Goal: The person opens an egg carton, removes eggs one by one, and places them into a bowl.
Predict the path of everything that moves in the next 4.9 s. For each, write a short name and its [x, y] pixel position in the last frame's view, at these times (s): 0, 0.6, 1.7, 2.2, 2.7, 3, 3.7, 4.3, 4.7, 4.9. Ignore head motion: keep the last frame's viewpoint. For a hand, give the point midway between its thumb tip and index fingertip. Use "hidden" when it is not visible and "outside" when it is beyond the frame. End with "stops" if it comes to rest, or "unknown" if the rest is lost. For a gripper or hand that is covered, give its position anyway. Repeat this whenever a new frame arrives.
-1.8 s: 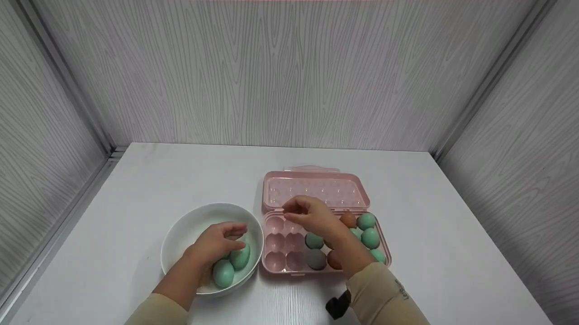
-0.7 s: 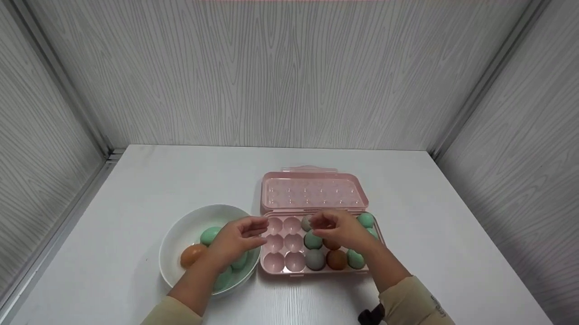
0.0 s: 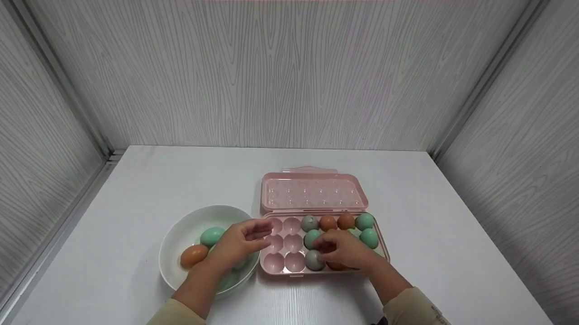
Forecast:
pale grey egg: [314, 261] [314, 261] [305, 226] [291, 221] [283, 221] [279, 221] [258, 216] [242, 218] [246, 225] [245, 227]
left hand: [269, 227] [270, 227] [280, 224] [285, 220] [282, 216] [280, 215] [260, 212] [243, 214] [243, 219] [242, 221]
right hand: [309, 246] [306, 256] [299, 220] [286, 215] [276, 217] [273, 216] [280, 209] [287, 208] stops

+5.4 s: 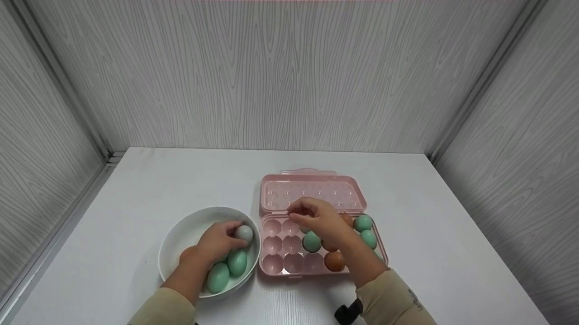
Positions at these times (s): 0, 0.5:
pale grey egg: [243, 235] [243, 247]

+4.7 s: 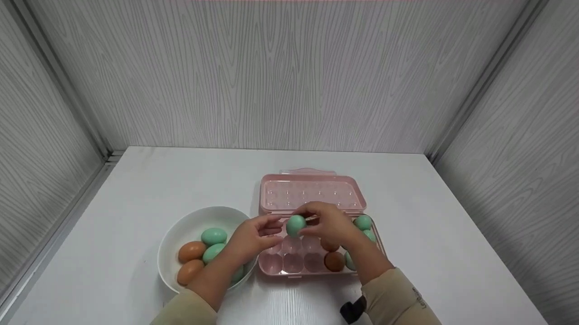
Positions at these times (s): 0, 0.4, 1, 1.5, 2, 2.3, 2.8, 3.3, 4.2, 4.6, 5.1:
mint green egg: [296, 226] [287, 225] [279, 222] [258, 217] [244, 215] [241, 220] [240, 225] [239, 228] [239, 241] stops
left hand: [280, 223] [284, 222] [278, 215] [260, 212] [245, 211] [241, 215] [240, 221] [240, 223] [231, 227] [232, 222] [246, 214]
right hand: [290, 220] [280, 220] [273, 215] [280, 213] [284, 213] [284, 214] [284, 215] [283, 216] [286, 216] [290, 214] [299, 210]

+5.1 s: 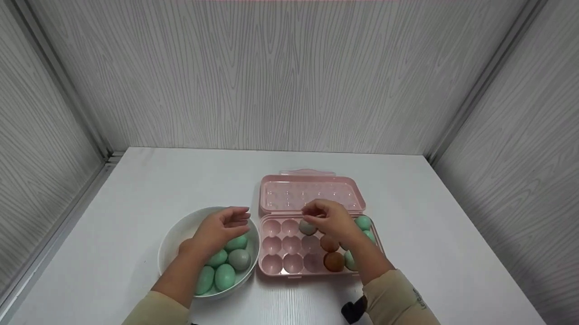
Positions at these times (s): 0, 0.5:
left hand: [246, 214] [261, 216]

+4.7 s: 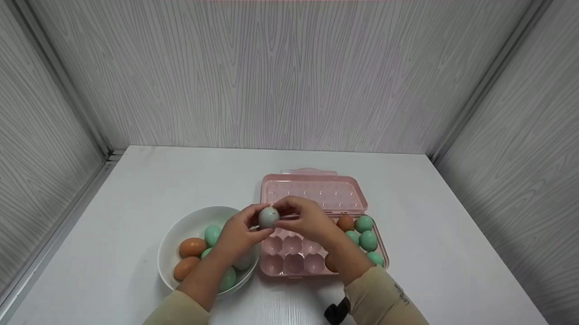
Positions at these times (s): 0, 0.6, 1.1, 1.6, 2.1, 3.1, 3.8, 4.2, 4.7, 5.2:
speckled grey egg: [269, 218] [251, 223] [249, 233] [248, 235] [248, 237] stops
left hand: [269, 213] [252, 218] [249, 228] [250, 230] [249, 229] [243, 228] [253, 215] [269, 222] [278, 228] [278, 228]
right hand: [269, 212] [275, 212] [279, 211] [277, 212] [278, 212] [280, 212] [298, 211] [319, 222] [331, 245] [331, 254]

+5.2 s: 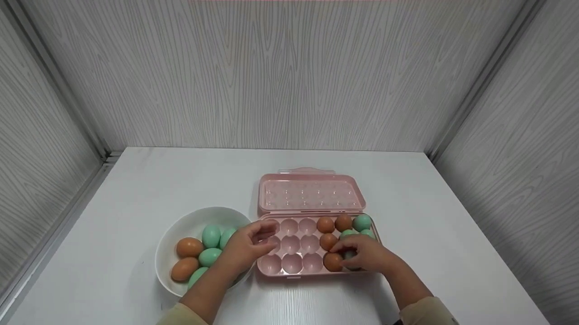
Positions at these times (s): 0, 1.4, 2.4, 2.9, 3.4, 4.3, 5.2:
brown egg: [333, 262] [336, 248] [301, 227] [288, 228] [277, 225] [251, 237] [243, 256]
left hand: [275, 228] [275, 227] [287, 227] [288, 222] [279, 219] [253, 231] [246, 249]
right hand: [330, 254] [331, 242] [297, 220] [283, 221] [277, 218] [284, 218] [287, 221]

